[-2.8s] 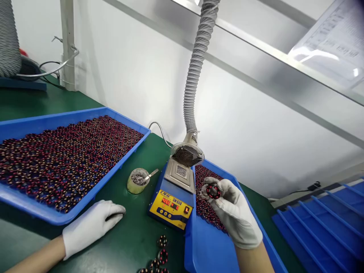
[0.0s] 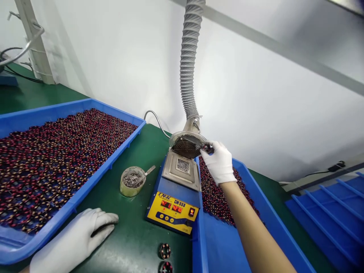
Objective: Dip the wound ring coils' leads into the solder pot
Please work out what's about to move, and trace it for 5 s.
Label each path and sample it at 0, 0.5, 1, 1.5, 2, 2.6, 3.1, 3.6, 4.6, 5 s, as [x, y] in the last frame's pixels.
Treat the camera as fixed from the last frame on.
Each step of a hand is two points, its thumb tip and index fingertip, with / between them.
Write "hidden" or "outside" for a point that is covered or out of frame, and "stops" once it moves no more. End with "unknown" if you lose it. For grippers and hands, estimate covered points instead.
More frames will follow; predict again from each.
wound ring coil: [209, 149] [219, 178] outside hidden outside outside [232, 235] [205, 170] [214, 174] [246, 213]
right hand: [204, 149]/[203, 144] [209, 182]/[229, 190] outside unknown

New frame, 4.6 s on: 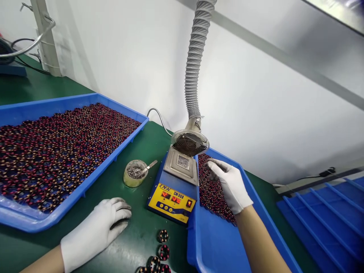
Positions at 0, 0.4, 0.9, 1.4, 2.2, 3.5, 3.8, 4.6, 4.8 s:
wound ring coil: [212, 169] [238, 204] [209, 215] hidden hidden hidden hidden hidden hidden
wound ring coil: [142, 271] [142, 271] [142, 271] [142, 271] [215, 207] [217, 212] [209, 207] [199, 210] [205, 203]
left hand: [127, 220]/[133, 219] [127, 221]/[131, 218] [128, 220]/[130, 216] [121, 243]/[128, 237] [208, 214]/[214, 209] [202, 219]/[222, 214] [201, 213]/[217, 204] [183, 185]/[184, 185] [191, 214]/[201, 179]
right hand: [208, 161]/[206, 159] [229, 199]/[227, 192] [202, 208]/[200, 205] [209, 210]/[210, 210] [243, 206]/[226, 183] [216, 221]/[208, 189] [219, 214]/[208, 186] [214, 215]/[208, 194] [223, 206]/[210, 186]

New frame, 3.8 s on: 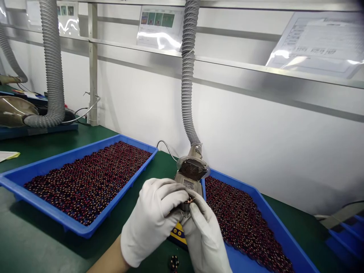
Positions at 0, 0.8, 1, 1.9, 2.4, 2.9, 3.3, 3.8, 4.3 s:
wound ring coil: [188, 202] [182, 203] [187, 201] [181, 212] [184, 213] [181, 205] [183, 207] [178, 209] [175, 207]
left hand: [183, 204]/[189, 197] [171, 186]/[172, 187] [180, 209]/[184, 186] [171, 197]/[171, 194] [181, 206]/[182, 204] [174, 198]/[176, 183] [169, 184]/[168, 179] [175, 195]/[173, 182] [174, 191]/[171, 183]
right hand: [192, 203]/[188, 189] [188, 203]/[187, 193] [196, 200]/[191, 191] [187, 209]/[183, 196] [183, 217]/[189, 205] [176, 213]/[187, 209] [175, 214]/[185, 213] [173, 216]/[181, 216] [173, 215]/[175, 215]

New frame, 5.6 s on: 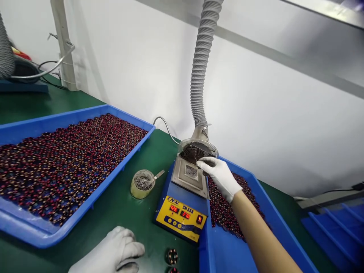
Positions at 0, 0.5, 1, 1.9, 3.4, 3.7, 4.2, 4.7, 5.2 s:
wound ring coil: [206, 165] [198, 165] [221, 158] [239, 207] [227, 166] [243, 197] [244, 239] [229, 239] hidden
right hand: [197, 161]/[197, 161] [191, 163]/[193, 163] [212, 154]/[211, 156] [227, 209]/[223, 197] [218, 163]/[218, 160] [235, 186]/[230, 183] [236, 227]/[236, 225] [221, 228]/[218, 225] [252, 240]/[255, 229]

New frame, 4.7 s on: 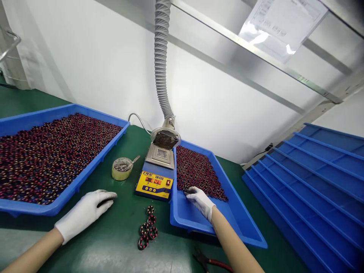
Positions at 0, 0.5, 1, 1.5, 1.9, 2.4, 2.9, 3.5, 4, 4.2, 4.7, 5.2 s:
wound ring coil: [150, 210] [150, 210] [148, 210] [187, 168] [182, 177] [175, 178] [172, 172] [171, 170] [169, 173] [169, 169] [169, 170] [167, 172]
left hand: [113, 201]/[117, 197] [112, 207]/[118, 202] [146, 211]/[152, 210] [195, 174]/[190, 169] [179, 180]/[190, 161] [176, 176]/[183, 172] [170, 167]/[177, 162] [171, 164]/[174, 165] [169, 165]/[172, 166] [163, 163]/[165, 155] [169, 168]/[171, 162] [168, 164]/[170, 163]
right hand: [185, 187]/[184, 187] [190, 176]/[193, 172] [189, 187]/[191, 184] [189, 176]/[196, 159] [179, 175]/[182, 169] [184, 172]/[183, 175] [173, 170]/[174, 160] [171, 169]/[171, 161] [174, 169]/[172, 161] [173, 167]/[171, 160] [168, 167]/[170, 161] [170, 168]/[170, 161]

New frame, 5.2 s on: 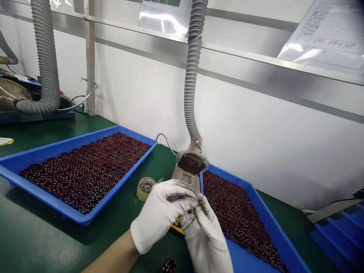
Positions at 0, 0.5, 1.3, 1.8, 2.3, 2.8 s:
wound ring coil: [193, 208] [202, 209] [197, 209] [203, 200] [203, 207] [195, 208]
left hand: [195, 200]/[199, 200] [204, 217]/[211, 202] [187, 196]/[189, 187] [185, 192]/[187, 188] [192, 189]/[189, 182] [195, 196]/[193, 184]
right hand: [198, 205]/[198, 195] [209, 205]/[203, 198] [204, 212]/[201, 198] [198, 207]/[208, 209] [194, 211]/[202, 222] [188, 212]/[197, 225]

